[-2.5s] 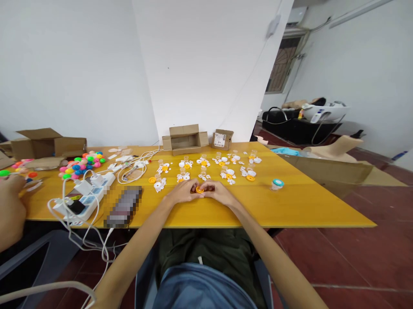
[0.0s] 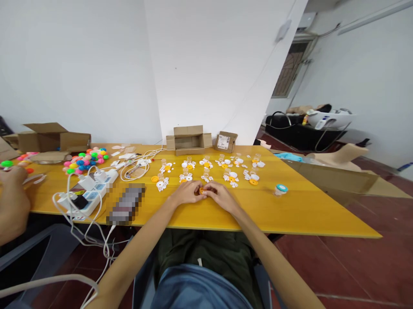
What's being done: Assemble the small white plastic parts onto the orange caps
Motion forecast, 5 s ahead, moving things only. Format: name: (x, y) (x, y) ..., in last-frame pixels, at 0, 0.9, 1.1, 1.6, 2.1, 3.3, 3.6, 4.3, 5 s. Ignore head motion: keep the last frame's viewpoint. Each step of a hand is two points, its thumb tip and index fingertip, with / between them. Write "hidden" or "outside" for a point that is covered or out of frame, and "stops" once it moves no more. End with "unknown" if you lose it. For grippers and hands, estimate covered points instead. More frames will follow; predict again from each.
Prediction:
orange plastic cap: (201, 191) (202, 190) (202, 190) (204, 186) (209, 186) (216, 185) hidden hidden hidden
right hand: (202, 192)/(203, 193) (202, 191)/(203, 193) (202, 191)/(202, 193) (205, 185)/(204, 189) (207, 188)/(206, 187) (210, 185)/(207, 186) (203, 191)/(201, 194) (204, 190)/(202, 195) (206, 190)/(205, 195)

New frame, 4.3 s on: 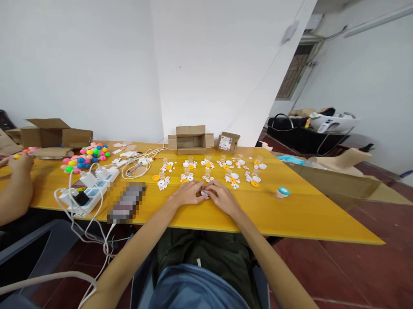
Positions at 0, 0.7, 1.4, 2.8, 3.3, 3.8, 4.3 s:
right hand: (205, 191)/(203, 195) (207, 190)/(205, 195) (208, 191)/(207, 195) (209, 188)/(209, 192) (212, 187)/(207, 189) (207, 194)/(204, 197) (207, 194)/(204, 197)

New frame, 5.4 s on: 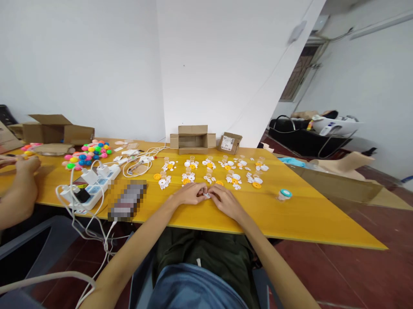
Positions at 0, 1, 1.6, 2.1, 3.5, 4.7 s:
left hand: (206, 198)/(205, 196) (204, 197)/(204, 198) (204, 197)/(205, 197) (202, 185)/(204, 185) (201, 184)/(208, 187) (202, 185)/(209, 186)
right hand: (209, 195)/(206, 198) (209, 195)/(205, 198) (210, 195)/(206, 198) (208, 194)/(206, 198) (212, 185)/(206, 185) (218, 187)/(211, 186)

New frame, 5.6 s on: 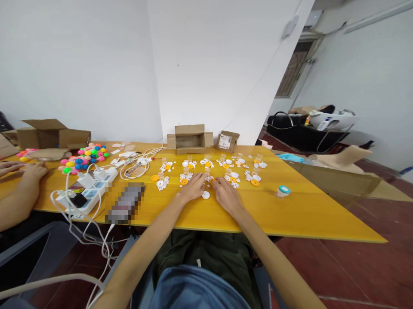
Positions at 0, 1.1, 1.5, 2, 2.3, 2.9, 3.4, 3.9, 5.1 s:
right hand: (217, 187)/(207, 184) (217, 188)/(207, 183) (217, 188)/(207, 183) (208, 184)/(207, 182) (209, 185)/(206, 180) (211, 185)/(207, 190) (211, 189)/(204, 188) (212, 188)/(204, 186) (215, 189)/(203, 182)

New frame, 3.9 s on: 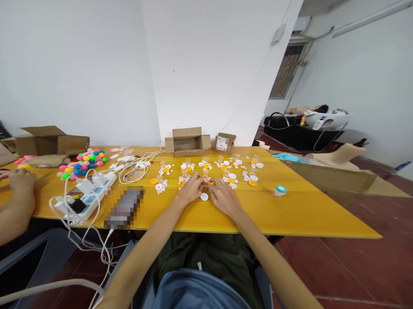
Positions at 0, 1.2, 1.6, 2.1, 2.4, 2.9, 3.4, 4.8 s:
round white plastic disc: (204, 197) (204, 197) (204, 197) (203, 197) (204, 196) (207, 191) (208, 192) (214, 189)
left hand: (200, 186)/(205, 186) (197, 186)/(206, 184) (195, 186)/(204, 184) (196, 180)/(204, 177) (199, 184)/(205, 183) (206, 197)/(208, 191) stops
right hand: (211, 190)/(203, 188) (214, 190)/(202, 185) (211, 189)/(203, 188) (205, 194)/(202, 199) (206, 193)/(203, 199) (209, 188)/(205, 194) (208, 190)/(204, 196) (216, 186)/(214, 189)

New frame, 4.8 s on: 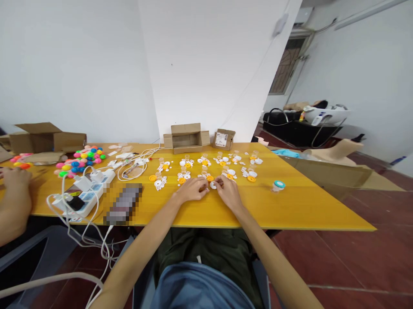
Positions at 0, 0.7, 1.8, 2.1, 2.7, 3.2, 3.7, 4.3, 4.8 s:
left hand: (206, 191)/(206, 191) (202, 185)/(206, 187) (206, 184)/(206, 186) (202, 180)/(205, 182) (201, 184)/(204, 188) (200, 183)/(204, 187) (200, 183)/(204, 186) (198, 182)/(204, 183) (199, 185)/(205, 186)
right hand: (214, 183)/(213, 185) (209, 185)/(210, 189) (206, 186)/(205, 188) (206, 187)/(205, 188) (205, 189)/(202, 190) (211, 185)/(207, 188) (208, 187)/(205, 190) stops

